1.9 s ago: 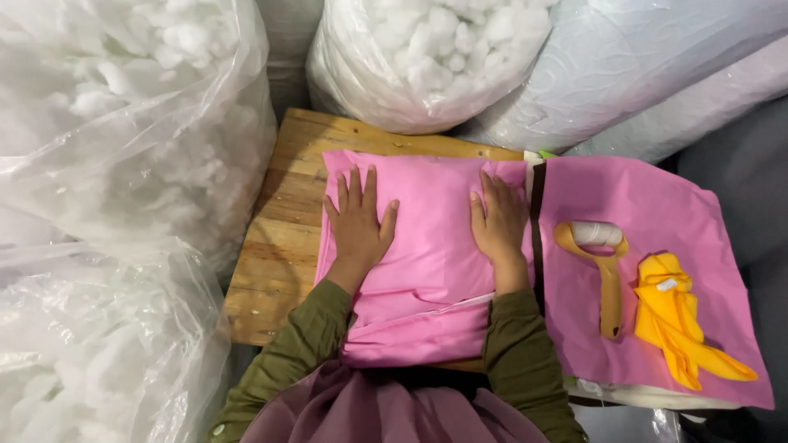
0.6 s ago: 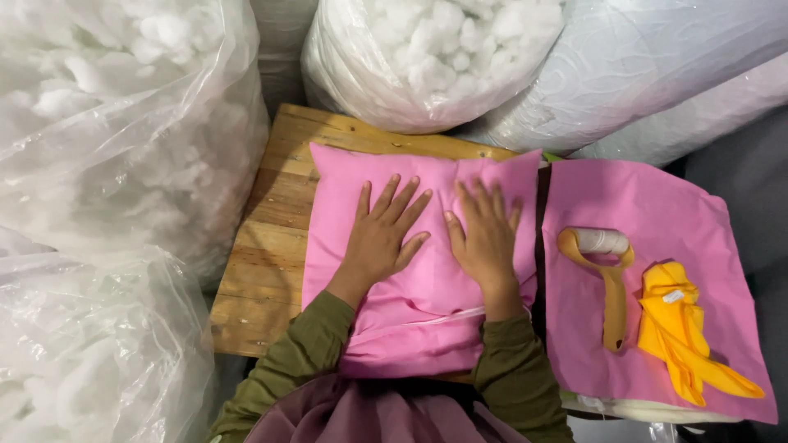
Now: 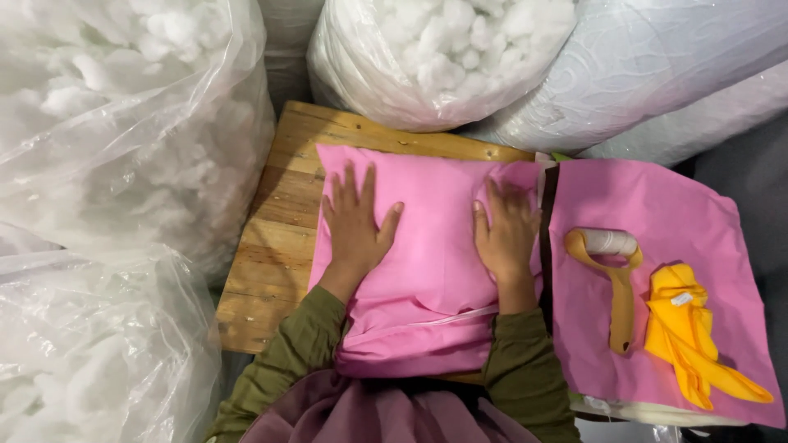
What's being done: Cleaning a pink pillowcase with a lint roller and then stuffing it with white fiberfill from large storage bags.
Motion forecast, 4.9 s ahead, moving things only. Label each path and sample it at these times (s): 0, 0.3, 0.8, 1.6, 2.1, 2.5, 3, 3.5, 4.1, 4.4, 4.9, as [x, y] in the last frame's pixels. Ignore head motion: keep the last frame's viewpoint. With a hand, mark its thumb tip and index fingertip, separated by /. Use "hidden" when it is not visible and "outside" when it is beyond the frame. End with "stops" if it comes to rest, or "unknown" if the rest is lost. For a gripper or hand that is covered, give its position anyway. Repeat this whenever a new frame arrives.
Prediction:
pink zippered pillowcase: [428, 258] [432, 265] [463, 276] [433, 291] [438, 274] [435, 275] stops
left hand: [403, 207]/[371, 165] [375, 197]/[343, 166] [448, 303]/[433, 213] [389, 238]/[389, 212] [448, 248]/[441, 183] [451, 235]/[447, 184] [429, 207]/[417, 170] [407, 200]/[388, 166] [443, 226]/[445, 179] [425, 219]/[427, 189] [368, 336]/[388, 297]
right hand: [476, 203]/[488, 178] [512, 243]/[543, 216] [572, 295]/[626, 250] [439, 266]/[438, 227] [517, 206]/[529, 174] [448, 237]/[452, 198] [487, 212]/[491, 181] [483, 217]/[491, 186] [485, 224]/[500, 181] [494, 232]/[491, 198] [546, 298]/[531, 297]

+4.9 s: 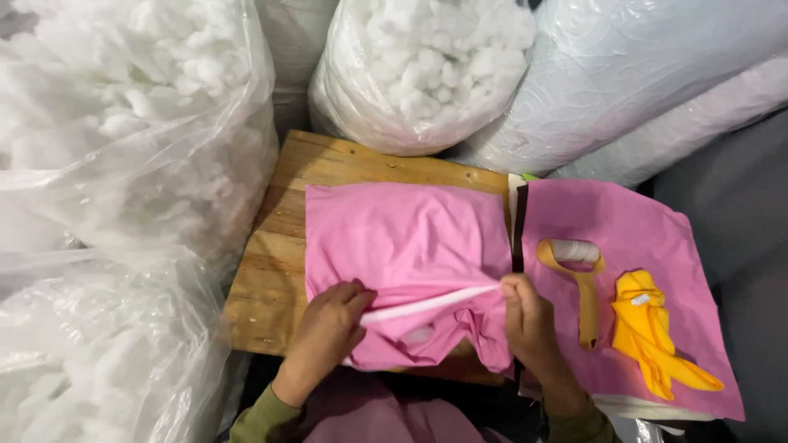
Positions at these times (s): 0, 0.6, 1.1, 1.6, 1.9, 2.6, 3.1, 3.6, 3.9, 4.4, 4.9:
pink zippered pillowcase: [412, 273] [436, 272] [439, 258] [431, 245] [445, 245] [426, 231] [415, 234] [419, 239] [406, 230] [411, 231] [405, 238]
left hand: [357, 330]/[375, 293] [300, 241]/[319, 231] [316, 213]/[337, 197] [323, 206]/[340, 196] [326, 214]/[343, 193] [341, 204]/[351, 196] [320, 215]/[339, 210] [373, 230]/[378, 230] [394, 240]/[400, 245] [410, 265]/[424, 271] [384, 256]/[394, 243]
right hand: [511, 290]/[500, 291] [577, 256]/[559, 222] [552, 241]/[544, 244] [516, 262]/[532, 216] [566, 238]/[569, 215] [413, 309]/[388, 241] [421, 223]/[403, 213] [467, 268]/[448, 260] [433, 275]/[423, 259] [463, 251]/[446, 228] [433, 274]/[406, 234]

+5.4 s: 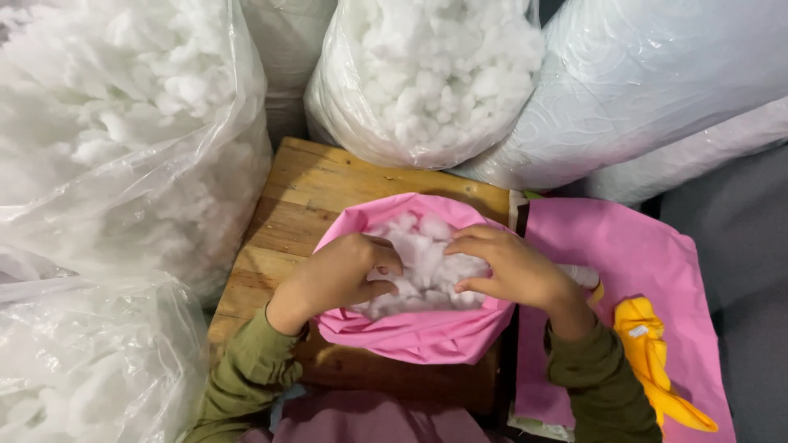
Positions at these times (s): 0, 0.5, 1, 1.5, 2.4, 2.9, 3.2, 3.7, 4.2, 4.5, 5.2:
pink zippered pillowcase: [415, 281] [407, 256] [405, 249] [409, 248] [404, 267] [404, 261] [405, 261] [393, 272] [393, 272] [393, 272] [401, 263]
handful of white fiberfill: hidden hidden hidden hidden hidden [450, 57] [491, 1] [586, 112] [417, 282] [414, 257] [413, 246]
left hand: [388, 290]/[398, 274] [384, 270]/[398, 241] [390, 268]/[396, 246] [383, 270]/[399, 252] [388, 215]/[389, 169] [394, 207]/[400, 161] [380, 200]/[390, 168] [372, 220]/[361, 150] [413, 346]/[446, 242] [410, 252]/[448, 216] [395, 230]/[414, 214]
right hand: [457, 291]/[444, 256] [439, 298]/[424, 256] [429, 292]/[426, 282] [415, 294]/[411, 256] [398, 113]/[408, 17] [446, 76]/[426, 41] [478, 27]/outside [561, 136]/[594, 76] [422, 270]/[446, 222] [415, 273]/[436, 222] [446, 267]/[427, 249]

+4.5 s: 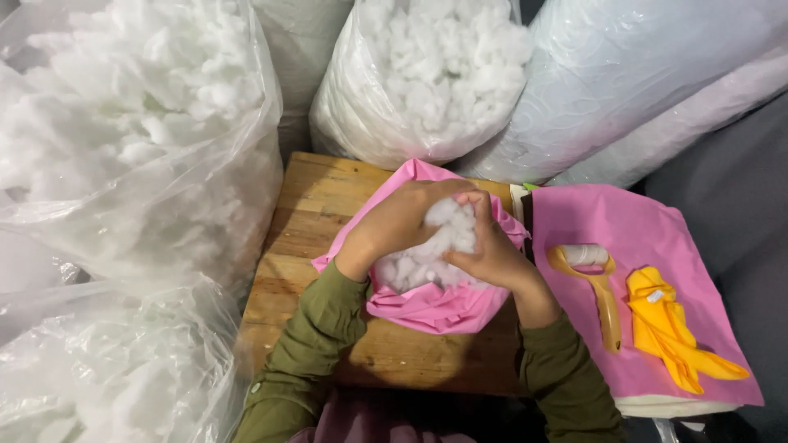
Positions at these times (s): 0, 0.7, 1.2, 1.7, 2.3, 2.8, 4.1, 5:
pink zippered pillowcase: [425, 252] [427, 248] [434, 252] [437, 252] [447, 229] [444, 232] [449, 260] [437, 245]
left hand: [441, 226]/[473, 187] [417, 217]/[432, 203] [407, 260]/[421, 244] [424, 277]/[438, 249] [399, 229]/[377, 195] [355, 228]/[341, 210] [367, 264]/[347, 236] [345, 240]/[332, 203]
right hand: [443, 253]/[458, 202] [469, 248]/[449, 231] [466, 265]/[464, 245] [473, 281]/[469, 262] [531, 234]/[549, 233] [554, 233]/[544, 230] [451, 285]/[444, 265] [460, 254]/[451, 230]

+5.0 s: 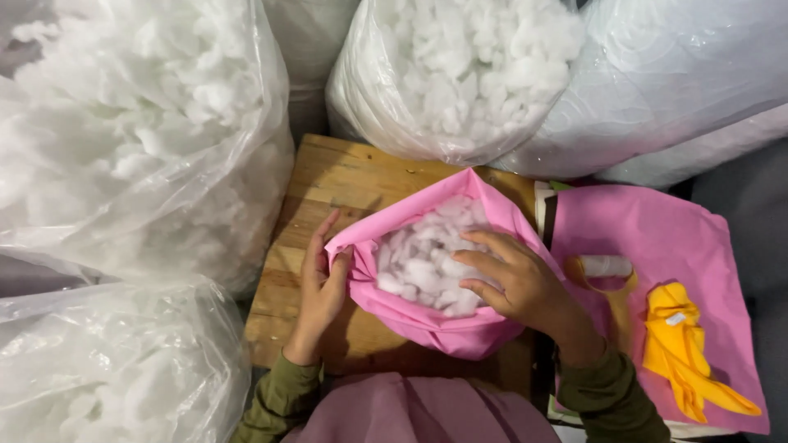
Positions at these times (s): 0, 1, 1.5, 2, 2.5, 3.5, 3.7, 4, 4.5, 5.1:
handful of white fiberfill: hidden hidden hidden [446, 74] [459, 127] [492, 263] [488, 279] [474, 268] [455, 265] [462, 254]
left hand: [345, 254]/[334, 213] [425, 274]/[432, 244] [402, 211]/[403, 197] [349, 170]/[353, 156] [345, 169]/[348, 153] [524, 298]/[507, 236] [482, 297]/[481, 279] [450, 259]/[433, 256] [459, 287]/[481, 231] [460, 225]/[474, 203]
right hand: [461, 283]/[454, 255] [466, 281]/[471, 250] [448, 128]/[443, 76] [460, 98]/[440, 58] unknown

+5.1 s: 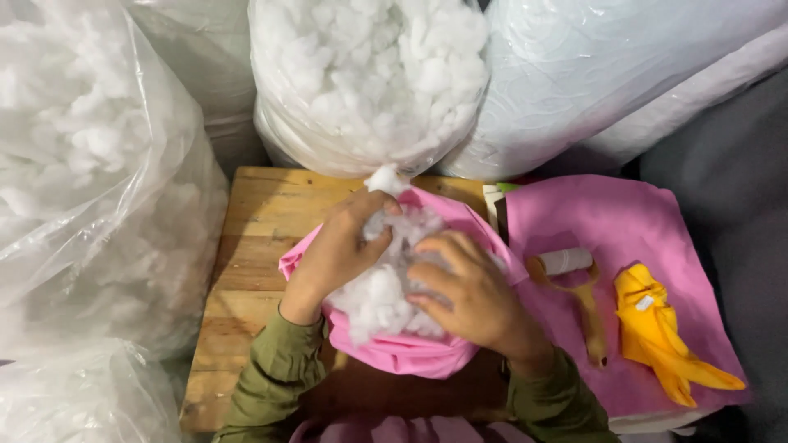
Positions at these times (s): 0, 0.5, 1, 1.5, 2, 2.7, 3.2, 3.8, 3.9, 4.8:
pink zippered pillowcase: [404, 285] [404, 285] [404, 285] [411, 274] [398, 283] [407, 277] [407, 273] [406, 280] [407, 280] [408, 302]
handful of white fiberfill: [396, 265] [415, 254] [421, 247] hidden hidden hidden hidden hidden hidden hidden
left hand: [388, 233]/[398, 208] [414, 227]/[434, 198] [382, 228]/[399, 198] [375, 257]/[384, 231] [410, 306]/[421, 276] [322, 265]/[333, 267] [240, 265]/[261, 252] [217, 273]/[204, 242] [235, 265]/[218, 226] [367, 386]/[357, 375]
right hand: [416, 287]/[414, 269] [399, 298]/[418, 243] [487, 237]/[476, 241] [454, 267]/[449, 241] [454, 289]/[443, 286] [500, 267]/[493, 266] [571, 245]/[559, 228] [583, 241]/[588, 223] [581, 238]/[587, 219] [499, 365]/[509, 339]

